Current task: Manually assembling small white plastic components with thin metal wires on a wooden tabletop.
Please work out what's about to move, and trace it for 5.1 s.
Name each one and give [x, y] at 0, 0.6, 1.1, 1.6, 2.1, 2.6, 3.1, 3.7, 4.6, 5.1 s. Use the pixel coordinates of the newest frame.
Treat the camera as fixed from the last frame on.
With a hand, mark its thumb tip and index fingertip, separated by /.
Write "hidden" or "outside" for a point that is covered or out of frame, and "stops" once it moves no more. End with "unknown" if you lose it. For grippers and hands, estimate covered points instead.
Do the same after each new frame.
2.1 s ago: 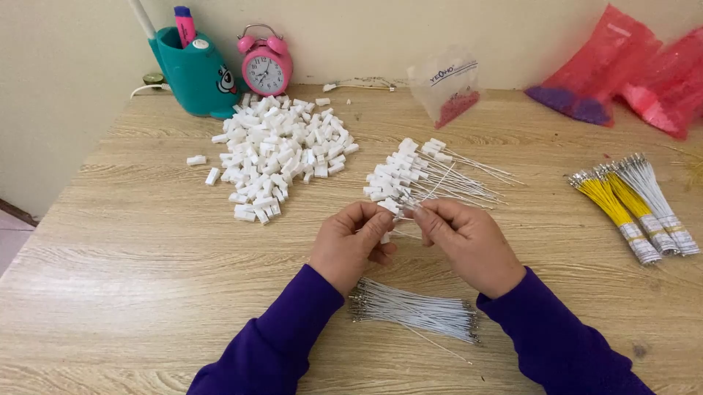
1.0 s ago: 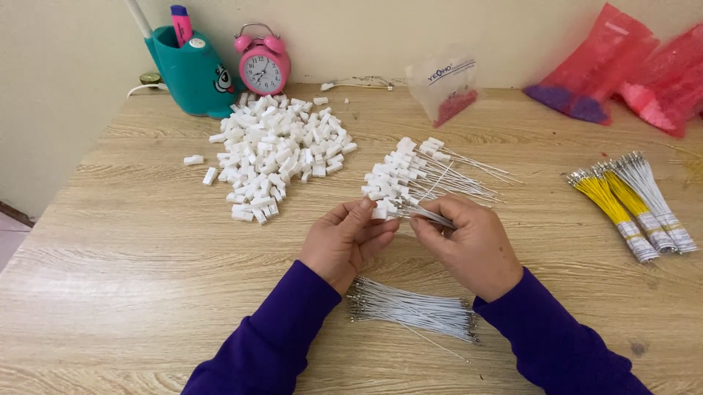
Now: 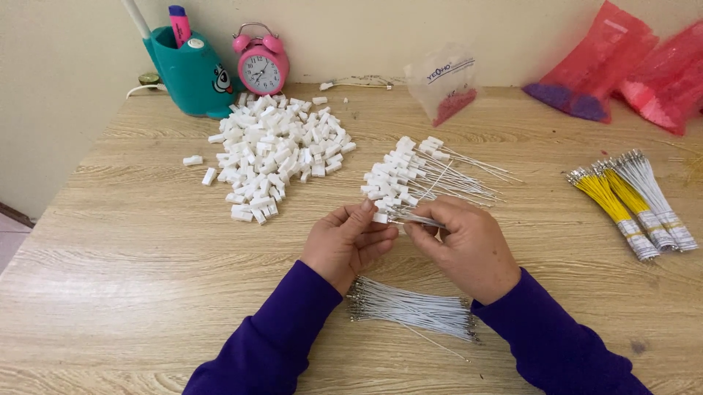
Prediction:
small bunch of thin white wires: [422, 219] [420, 219] [423, 218] [423, 219] [421, 222] [429, 196] [417, 217] [420, 222] [431, 217] [426, 222]
white plastic connector: [380, 217] [382, 219] [369, 212] [383, 219] [394, 223] [380, 228] [380, 228] hidden hidden hidden
left hand: [370, 202]/[374, 214] [373, 202]/[375, 216] [358, 196]/[361, 210] [374, 203]/[374, 217] [389, 213]/[383, 219] [263, 205]/[266, 199] [375, 221]/[379, 206] [386, 227]/[388, 219] [378, 229]/[375, 213] [375, 226]/[383, 218]
right hand: [409, 226]/[407, 222] [409, 225]/[410, 222] [413, 226]/[415, 223] [410, 229]/[408, 225] [407, 230]/[406, 224] [429, 205]/[424, 191] [410, 220]/[408, 234] [405, 228]/[402, 228] [415, 225]/[414, 225] [409, 231]/[407, 226]

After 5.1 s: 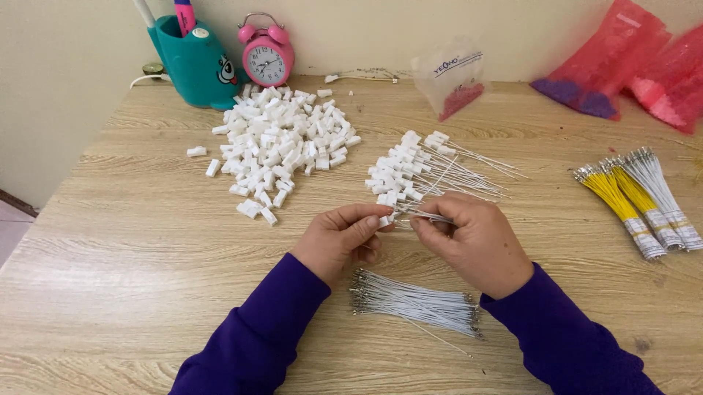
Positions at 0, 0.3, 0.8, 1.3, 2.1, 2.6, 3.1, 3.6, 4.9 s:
small bunch of thin white wires: [431, 216] [427, 217] [423, 219] [424, 220] [419, 220] [414, 219] [373, 282] [409, 229] [423, 225]
white plastic connector: [386, 221] [387, 221] [392, 226] [391, 225] [393, 222] [371, 225] stops
left hand: [379, 220]/[388, 212] [380, 223]/[386, 214] [386, 225]/[392, 218] [386, 225]/[391, 217] [387, 226]/[388, 217] [312, 276]/[319, 262] [267, 242]/[270, 247] [277, 220]/[256, 210] [390, 232]/[392, 226]
right hand: [414, 224]/[411, 220] [415, 224]/[411, 219] [412, 227]/[407, 226] [413, 227]/[411, 224] [410, 224]/[402, 222] [413, 222]/[396, 218] [367, 290]/[375, 287] [409, 240]/[409, 247] [409, 226]/[407, 227]

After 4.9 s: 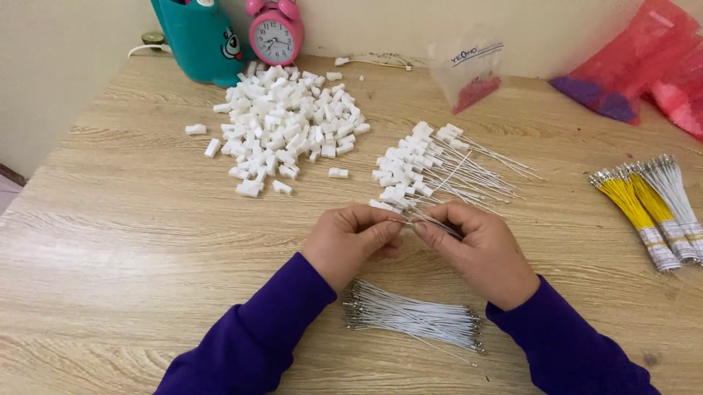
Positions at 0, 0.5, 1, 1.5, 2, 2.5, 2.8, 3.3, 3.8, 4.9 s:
small bunch of thin white wires: [434, 222] [445, 216] [447, 218] [438, 222] [432, 226] [439, 205] [435, 204] [418, 220] [421, 218] [446, 213]
white plastic connector: hidden [389, 214] [387, 218] [393, 221] [399, 226] [391, 218] [387, 252] stops
white plastic connector: [338, 172] [338, 172] [338, 172] [338, 172] [338, 172] hidden hidden hidden hidden [388, 216]
left hand: [397, 227]/[399, 220] [381, 212]/[389, 203] [380, 216]/[385, 203] [387, 220]/[390, 203] [390, 223]/[392, 209] [340, 179]/[348, 166] [349, 181]/[359, 173] [401, 216]/[402, 208] [399, 218]/[400, 215] [383, 219]/[387, 198]
right hand: [419, 221]/[416, 222] [429, 227]/[425, 222] [427, 224]/[429, 220] [423, 229]/[421, 222] [420, 233]/[415, 228] [438, 208]/[428, 199] [439, 208]/[422, 204] [423, 224]/[406, 221] [424, 219]/[404, 231] [428, 223]/[426, 214]

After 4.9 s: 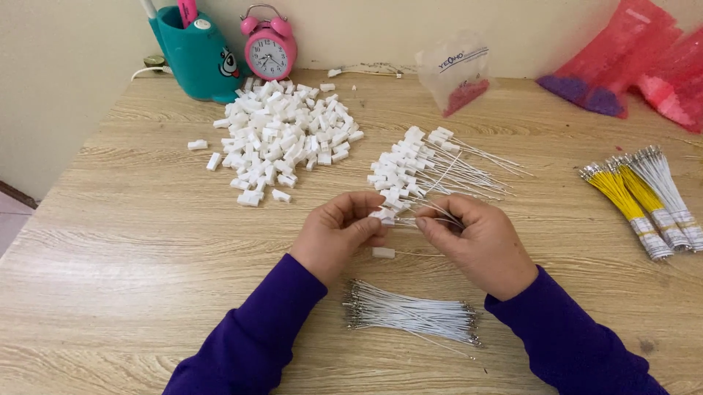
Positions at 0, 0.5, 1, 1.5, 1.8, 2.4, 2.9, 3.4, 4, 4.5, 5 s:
small bunch of thin white wires: [437, 212] [436, 213] [432, 219] [432, 220] [434, 220] [438, 218] [429, 224] [427, 205] [423, 202] [420, 200] [438, 214]
white plastic connector: [383, 252] [383, 252] [383, 252] [383, 252] [383, 252] [383, 252] [383, 252] [383, 252] [377, 224] [385, 198] [385, 198]
white plastic connector: [382, 217] [383, 216] [386, 219] [388, 220] [390, 221] [389, 221] [395, 226] [382, 222] hidden hidden hidden
white plastic connector: [281, 195] [281, 195] [281, 195] [281, 195] [281, 195] [281, 195] [281, 195] hidden hidden [379, 210] [386, 216]
left hand: [378, 220]/[382, 201] [382, 227]/[385, 208] [387, 230]/[389, 210] [386, 221]/[387, 208] [386, 224]/[386, 207] [387, 224]/[384, 204] [392, 229]/[388, 213] [319, 191]/[326, 176] [325, 198]/[328, 188] [381, 220]/[382, 208] [383, 219]/[385, 208]
right hand: [421, 223]/[418, 214] [422, 221]/[422, 213] [415, 228]/[416, 221] [418, 229]/[418, 224] [418, 233]/[419, 230] [422, 227]/[420, 225] [412, 230]/[413, 227] [427, 212]/[425, 204] [396, 241]/[386, 227] [420, 208]/[408, 195] [419, 224]/[415, 218]

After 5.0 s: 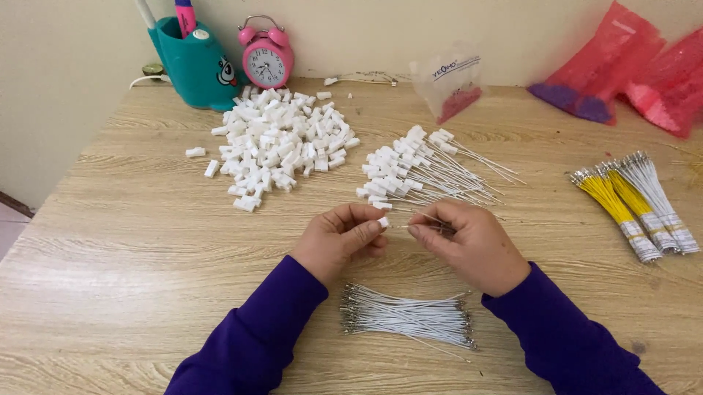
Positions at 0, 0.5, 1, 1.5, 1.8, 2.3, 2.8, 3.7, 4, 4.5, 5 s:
small bunch of thin white wires: [433, 221] [432, 219] [428, 223] [435, 218] [430, 223] [418, 229] [437, 193] [412, 227] [416, 221] [421, 226] [419, 231]
white plastic connector: [382, 223] [381, 224] [383, 225] [379, 221] [383, 226] [393, 229] [380, 207] [380, 207] hidden hidden hidden
left hand: [379, 226]/[381, 215] [374, 220]/[379, 216] [378, 222]/[382, 218] [372, 218]/[374, 216] [378, 221]/[380, 219] [386, 226]/[387, 223] [282, 187]/[290, 172] [392, 229]/[392, 219] [380, 228]/[380, 209] [379, 230]/[378, 212] [379, 228]/[380, 214]
right hand: [414, 231]/[411, 224] [420, 227]/[417, 220] [414, 231]/[412, 225] [420, 225]/[417, 219] [414, 232]/[413, 226] [409, 236]/[402, 229] [436, 197]/[426, 191] [406, 229]/[399, 222] [414, 220]/[405, 217] [415, 225]/[410, 228] [413, 228]/[410, 232]

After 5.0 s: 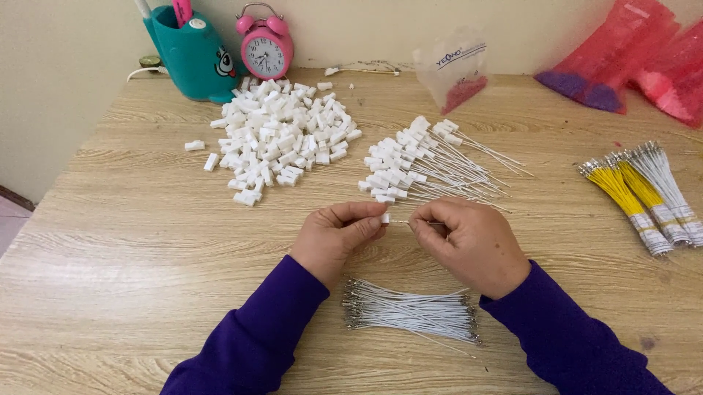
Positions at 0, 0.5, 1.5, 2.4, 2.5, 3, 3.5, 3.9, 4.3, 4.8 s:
white plastic connector: hidden hidden hidden [366, 214] [367, 215] [372, 215] [372, 218] [388, 229] [370, 219] [373, 220]
bunch of metal-tipped white wires: hidden hidden [381, 298] [404, 235] [402, 236] [415, 218] [433, 212] [427, 217] stops
left hand: [382, 222]/[383, 207] [392, 232]/[390, 218] [311, 208]/[317, 208] [363, 224]/[373, 204] [364, 224]/[374, 203] [370, 227]/[372, 202] [363, 221]/[375, 202] [384, 238]/[396, 213] [371, 227]/[378, 206] [370, 217]/[364, 213]
right hand: [417, 221]/[414, 225] [408, 227]/[408, 234] [383, 321]/[401, 297] [413, 249]/[399, 249] [408, 245]/[395, 244] [406, 231]/[402, 234] [410, 220]/[410, 226] [408, 224]/[405, 227] [416, 226]/[415, 230] [406, 228]/[416, 232]

